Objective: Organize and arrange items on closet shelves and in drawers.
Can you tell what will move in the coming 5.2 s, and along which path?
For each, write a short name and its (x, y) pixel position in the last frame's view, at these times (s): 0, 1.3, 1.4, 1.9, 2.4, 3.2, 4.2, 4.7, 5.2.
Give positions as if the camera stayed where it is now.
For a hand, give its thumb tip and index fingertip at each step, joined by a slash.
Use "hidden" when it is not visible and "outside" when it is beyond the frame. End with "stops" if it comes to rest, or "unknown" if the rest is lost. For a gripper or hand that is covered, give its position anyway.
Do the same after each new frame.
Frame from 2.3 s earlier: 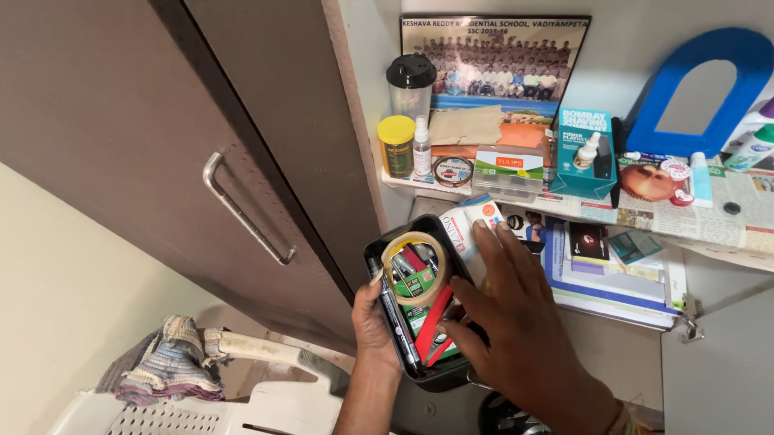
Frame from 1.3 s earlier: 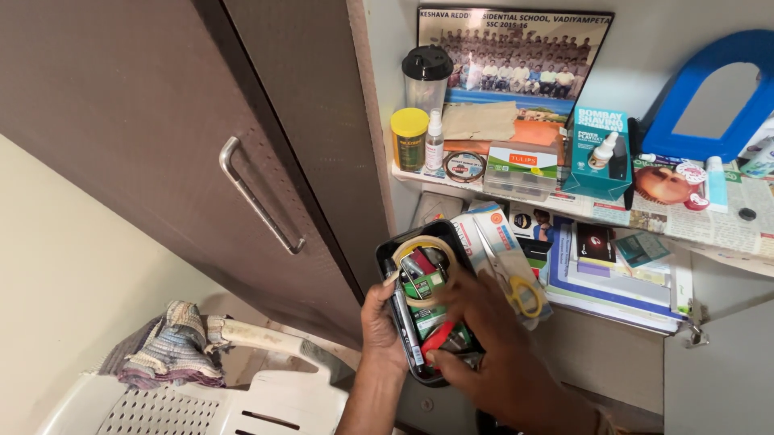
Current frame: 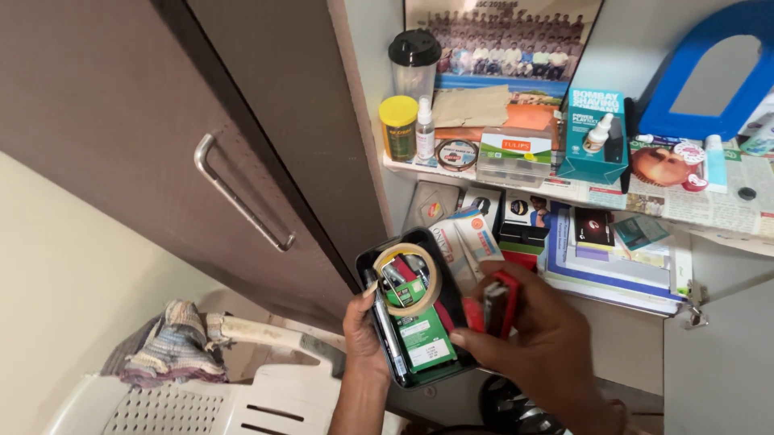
black plastic box: (414, 308) (445, 336) (451, 333) (483, 318) (498, 313) (499, 295) (503, 312) stops
red stapler: (493, 308) (506, 364) (532, 343) (578, 353) (575, 351) (588, 354) (556, 316) (466, 271) (456, 291)
roll of masking tape: (405, 279) (441, 303) (446, 303) (481, 296) (498, 297) (498, 284) (507, 293) (507, 293) hidden
pack of yellow-handled scissors: (472, 251) (511, 287) (512, 290) (538, 321) (549, 325) (568, 329) (611, 333) stops
clear lid with red label: hidden (488, 291) (492, 288) (520, 301) (530, 306) (545, 319) (565, 309) stops
black and silver marker pen: (388, 336) (417, 350) (424, 346) (456, 325) (480, 316) (483, 297) hidden hidden hidden
left hand: (369, 293)/(394, 278) (407, 308)/(436, 303) (415, 306)/(440, 302) (453, 292)/(471, 290) (480, 291)/(492, 296) (489, 278)/(494, 283) (540, 307)/(552, 320) (436, 238)/(457, 243) (443, 249)/(465, 259)
right hand: (463, 342)/(483, 266) (486, 334)/(497, 317) (521, 314)/(519, 298) (566, 320)/(556, 321) (567, 331)/(562, 325) (584, 337)/(582, 332) (552, 300)/(565, 287) (495, 278)/(510, 267) (479, 254)/(482, 234)

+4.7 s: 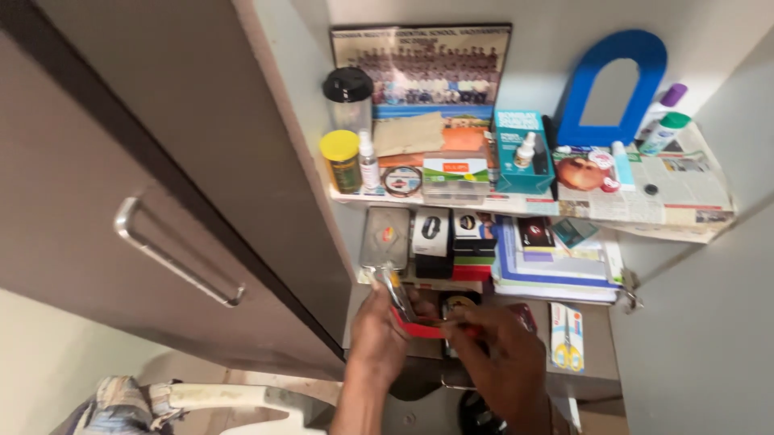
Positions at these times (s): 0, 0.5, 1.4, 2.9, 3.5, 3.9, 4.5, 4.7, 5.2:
red stapler: (417, 321) (408, 360) (407, 363) (405, 328) (441, 339) (446, 328) (500, 341) (490, 306) (479, 283)
left hand: (378, 281)/(404, 282) (388, 301)/(415, 306) (436, 350)/(433, 299) (386, 309)/(403, 288) (455, 364)/(445, 305) (454, 345)/(441, 302) (508, 362)/(504, 354) (492, 336)/(492, 326) (463, 323)/(460, 309)
right hand: (452, 332)/(467, 317) (429, 319)/(428, 294) (437, 311)/(432, 251) (415, 345)/(404, 290) (471, 340)/(418, 304) (465, 321)/(439, 299) (505, 335)/(498, 328) (498, 295)/(492, 292) (476, 273)/(483, 267)

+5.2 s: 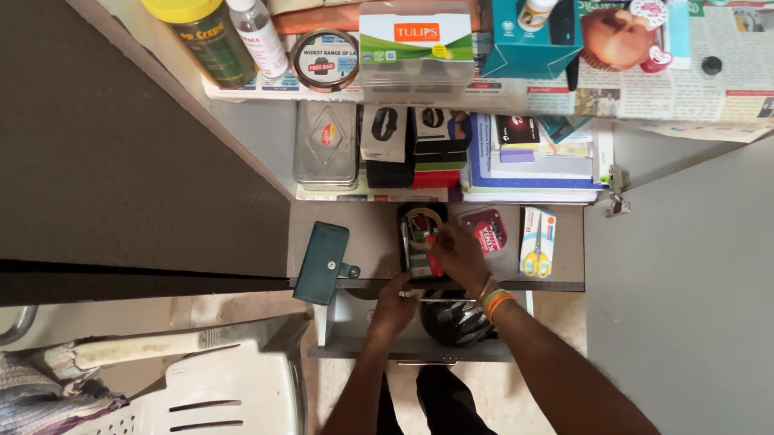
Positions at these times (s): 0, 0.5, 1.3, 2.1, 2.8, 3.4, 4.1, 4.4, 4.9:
red stapler: (434, 256) (420, 258) (421, 263) (437, 270) (436, 274) (435, 279) (440, 264) stops
roll of masking tape: (422, 227) (422, 227) (422, 227) (422, 227) (415, 243) (423, 242) (370, 247) (375, 252) (373, 253)
left hand: (415, 295)/(410, 274) (416, 292)/(409, 277) (412, 293)/(401, 278) (430, 290)/(423, 268) (424, 261)/(421, 260) (422, 261)/(422, 250) (363, 259)/(365, 255) (381, 268)/(377, 262) (381, 272)/(376, 269)
right hand: (429, 244)/(438, 229) (413, 239)/(435, 241) (415, 246)/(426, 230) (433, 293)/(439, 277) (432, 301)/(437, 290) (437, 305)/(441, 287) (437, 281)/(451, 273) (426, 282)/(455, 259) (435, 284)/(447, 271)

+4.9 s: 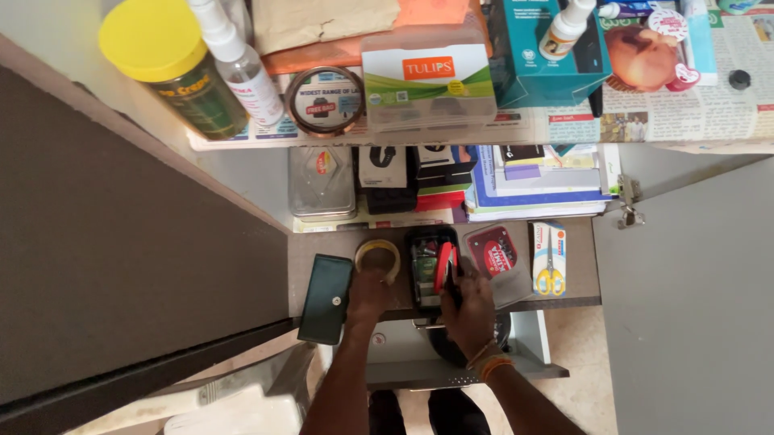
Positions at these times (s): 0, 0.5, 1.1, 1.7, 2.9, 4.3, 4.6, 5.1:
red stapler: (445, 266) (443, 261) (444, 253) (416, 273) stops
pack of yellow-handled scissors: (549, 259) (549, 259) (550, 241) (539, 243) (389, 288) (302, 320) (309, 321) (310, 321)
left hand: (386, 281)/(381, 277) (439, 289)/(437, 259) (443, 290)/(445, 277) (398, 292)/(398, 279) (427, 294)/(427, 295) (360, 326)/(363, 320) stops
right hand: (442, 293)/(454, 279) (484, 284)/(508, 253) (522, 273)/(559, 263) (533, 272)/(560, 260) (445, 300)/(443, 287) (425, 267)/(418, 257) (420, 254)/(420, 249) (402, 264)/(403, 253)

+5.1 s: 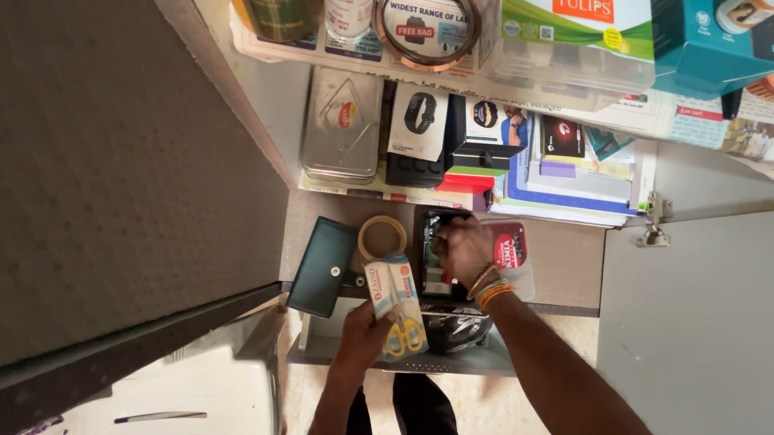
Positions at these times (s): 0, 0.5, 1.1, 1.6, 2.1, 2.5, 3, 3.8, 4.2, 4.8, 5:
pack of yellow-handled scissors: (397, 307) (402, 308) (400, 311) (398, 312) (393, 303) (395, 277) (391, 286) outside outside outside hidden
black and silver marker pen: hidden hidden hidden hidden hidden (425, 270) (461, 242) outside outside outside outside
left hand: (394, 313)/(395, 308) (399, 315)/(401, 310) (396, 316)/(399, 311) (396, 317)/(399, 306) (391, 310)/(388, 298) (392, 279)/(394, 271) (389, 284)/(373, 245) outside outside unknown
right hand: (438, 248)/(439, 237) (434, 249)/(436, 237) (432, 246)/(431, 218) (425, 241)/(429, 220) (453, 231)/(451, 215) (436, 269)/(422, 240) (469, 263)/(467, 246) outside outside outside outside

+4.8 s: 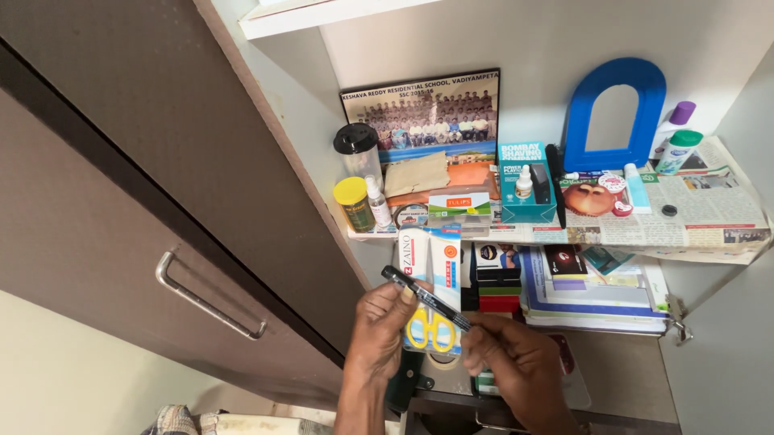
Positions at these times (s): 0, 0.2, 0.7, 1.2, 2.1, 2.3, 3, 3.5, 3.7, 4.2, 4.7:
pack of yellow-handled scissors: (431, 288) (428, 284) (440, 288) (438, 274) (437, 269) (433, 269) stops
black and silver marker pen: (428, 300) (430, 300) (439, 297) (439, 302) (440, 292) (439, 288) (436, 287) (432, 291) (434, 293) (430, 294) (442, 300)
left hand: (414, 291)/(427, 288) (415, 287)/(423, 281) (439, 292)/(439, 285) (423, 274)/(433, 270) (414, 273)/(429, 269) (412, 272)/(426, 268) (407, 272)/(422, 266) (396, 275)/(407, 268) (393, 271)/(412, 267) (400, 270)/(417, 271) (408, 274)/(425, 272)
right hand: (477, 338)/(468, 321) (479, 328)/(464, 338) (480, 324)/(462, 333) (480, 333)/(468, 335) (491, 312)/(475, 321) (481, 319)/(476, 308) (483, 319)/(477, 316) (474, 330)/(470, 301) (469, 331)/(467, 302) (462, 339)/(467, 331) (469, 338)/(468, 323)

